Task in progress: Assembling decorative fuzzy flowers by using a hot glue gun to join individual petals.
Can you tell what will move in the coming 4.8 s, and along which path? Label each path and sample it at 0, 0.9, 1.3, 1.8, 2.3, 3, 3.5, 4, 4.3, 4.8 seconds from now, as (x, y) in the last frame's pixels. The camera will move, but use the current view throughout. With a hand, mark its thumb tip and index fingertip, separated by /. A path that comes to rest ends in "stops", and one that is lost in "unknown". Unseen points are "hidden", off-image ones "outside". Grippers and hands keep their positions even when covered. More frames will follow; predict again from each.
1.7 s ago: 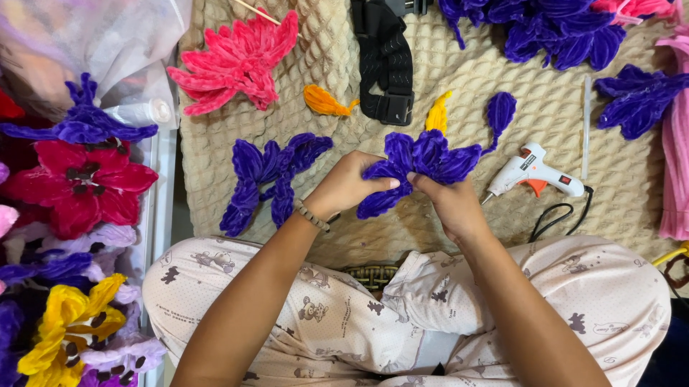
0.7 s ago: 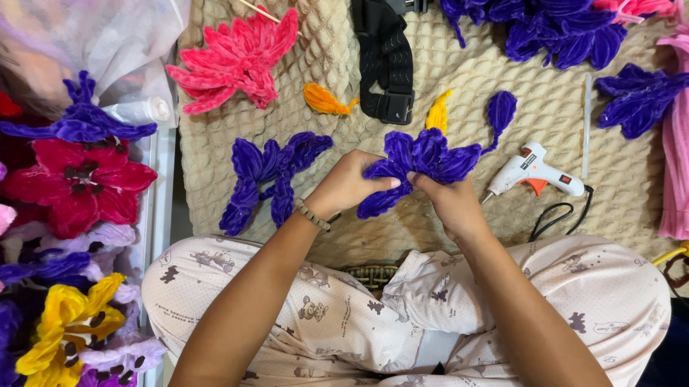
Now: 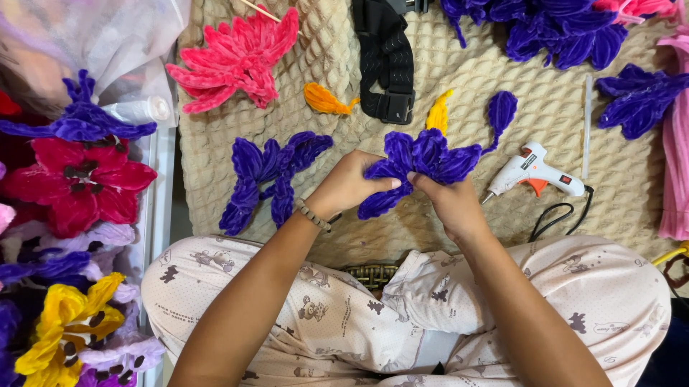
left hand: (400, 184)/(401, 176) (400, 185)/(401, 177) (400, 185)/(400, 178) (400, 185)/(401, 177) (405, 182)/(402, 177) (409, 160)/(406, 150) (408, 158)/(406, 161) (396, 150)/(398, 159) (396, 150)/(394, 164) (396, 154)/(401, 156)
right hand: (404, 176)/(416, 154) (404, 177)/(417, 153) (404, 176)/(416, 153) (405, 177)/(416, 154) (405, 175)/(413, 157) (404, 174)/(412, 153) (410, 176)/(416, 153) (549, 167)/(555, 157) (571, 189)/(560, 180) (569, 192)/(558, 182)

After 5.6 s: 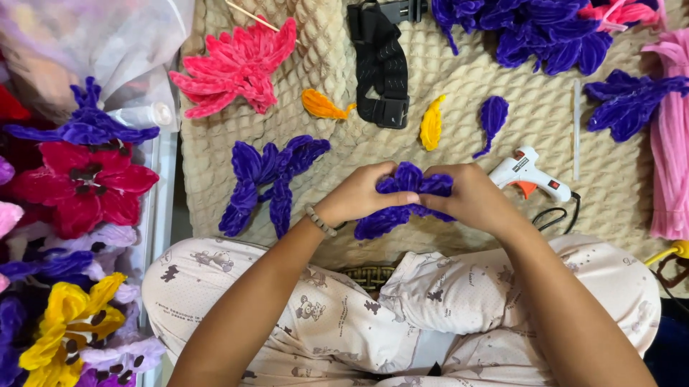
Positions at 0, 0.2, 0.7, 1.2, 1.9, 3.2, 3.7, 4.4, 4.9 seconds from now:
left hand: (415, 196)/(408, 182) (404, 208)/(397, 191) (396, 205)/(393, 196) (398, 205)/(397, 196) (396, 203)/(395, 195) (404, 196)/(398, 193) (405, 188)/(395, 196) (402, 202)/(397, 195) (406, 194)/(399, 193)
right hand: (420, 203)/(420, 187) (418, 196)/(421, 190) (415, 194)/(422, 190) stops

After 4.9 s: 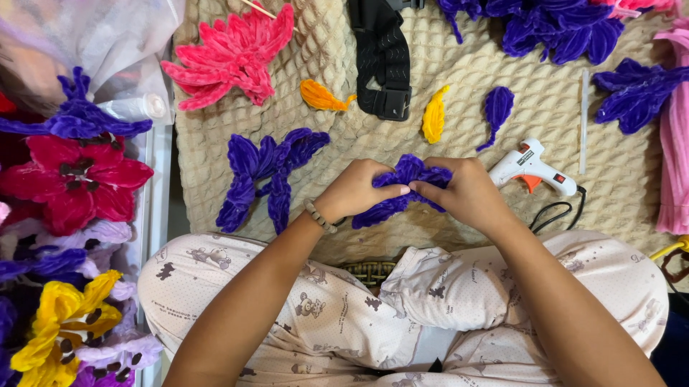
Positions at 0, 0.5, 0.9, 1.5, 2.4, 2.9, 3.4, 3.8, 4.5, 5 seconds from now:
purple fuzzy fan of joined petals: (405, 185) (404, 185) (404, 185) (405, 187) (406, 185) (404, 186) (404, 187) (404, 189) (404, 190) (401, 150)
left hand: (407, 190)/(400, 188) (407, 190)/(401, 187) (408, 191)/(401, 187) (407, 192)/(396, 193) (406, 195)/(398, 189) (408, 194)/(399, 187) (410, 180)/(408, 180) (406, 177)/(404, 182) (411, 185)/(404, 184) (402, 142)/(394, 146)
right hand: (416, 187)/(420, 182) (416, 186)/(421, 182) (416, 187)/(420, 182) (416, 189)/(420, 184) (417, 190)/(420, 181) (416, 190)/(419, 183) (417, 186)/(422, 181) (417, 186)/(423, 180) (414, 186)/(418, 175) (429, 161)/(424, 139)

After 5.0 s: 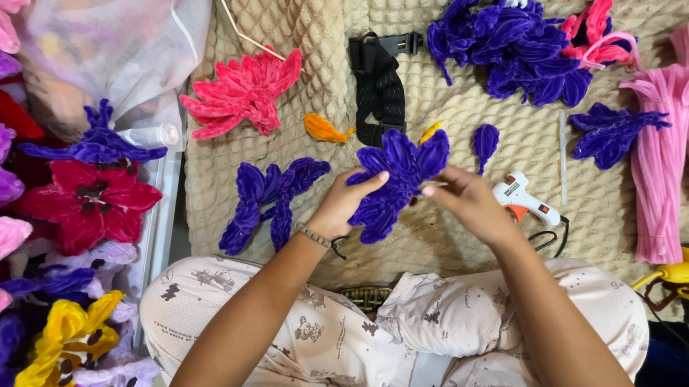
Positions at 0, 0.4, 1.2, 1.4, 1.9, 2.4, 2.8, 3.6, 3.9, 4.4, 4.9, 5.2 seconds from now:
purple fuzzy fan of joined petals: (398, 181) (409, 182) (396, 211) (399, 218) (398, 210) (441, 159) (423, 169) (408, 183) (395, 168) (400, 187) (395, 196) (404, 206)
left hand: (400, 174)/(393, 177) (398, 182)/(393, 159) (402, 182)/(404, 182) (408, 188)/(413, 191) (402, 181)/(403, 177) (397, 194)/(406, 170) (408, 192)/(395, 155) (405, 206)/(404, 173) (391, 193)/(399, 169) (397, 196)/(408, 185) (390, 187)/(395, 185) (397, 192)/(394, 194)
right hand: (425, 192)/(420, 171) (427, 197)/(419, 191) (411, 213)/(397, 211) (414, 219)/(398, 212) (409, 221)/(390, 216) (433, 174)/(429, 161) (410, 191)/(416, 177) (412, 210)/(410, 206) (430, 200)/(429, 203) (434, 178)/(423, 181) (420, 186)/(419, 170) (418, 190)/(414, 184)

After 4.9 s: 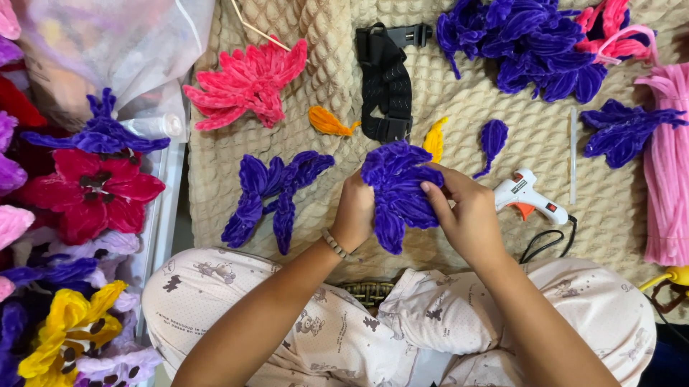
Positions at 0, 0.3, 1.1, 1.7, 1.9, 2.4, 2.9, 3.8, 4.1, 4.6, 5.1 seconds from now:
purple fuzzy fan of joined petals: (401, 190) (409, 201) (419, 214) (415, 205) (409, 199) (418, 214) (386, 167) (399, 184) (398, 186) (409, 199) (435, 202)
left hand: (396, 181)/(400, 179) (403, 186)/(399, 188) (412, 201)/(411, 196) (409, 197)/(411, 192) (407, 193)/(410, 188) (409, 202)/(415, 197) (392, 186)/(402, 182) (390, 183)/(405, 182) (389, 180)/(406, 179) (397, 187)/(412, 176) (416, 210)/(420, 169)
right hand: (426, 181)/(425, 165) (424, 185)/(420, 179) (483, 183)/(439, 135) (502, 186)/(456, 132) (486, 233)/(482, 145) (466, 213)/(474, 142) (368, 240)/(355, 226) (384, 236)/(372, 235) (399, 234)/(386, 220) (433, 184)/(427, 155) (445, 177)/(433, 152)

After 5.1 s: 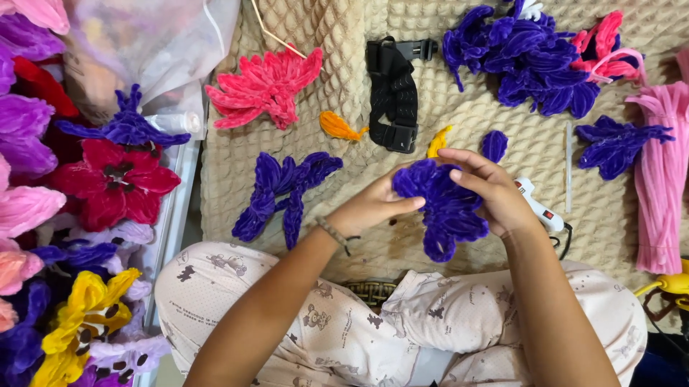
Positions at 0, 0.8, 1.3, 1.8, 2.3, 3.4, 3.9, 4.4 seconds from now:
purple fuzzy fan of joined petals: (439, 204) (252, 129) (258, 139) (251, 141) stops
left hand: (423, 209)/(427, 171) (207, 116)/(210, 121) (246, 155)/(229, 131) (375, 226)/(382, 216) (361, 183)/(327, 156) (407, 224)/(421, 219) (414, 252)/(424, 235) (398, 276)/(385, 245)
right hand: (451, 179)/(439, 155) (459, 154)/(443, 156) (436, 166)/(427, 167) (418, 204)/(418, 194) (414, 225)/(410, 209) (563, 191)/(539, 192) unknown

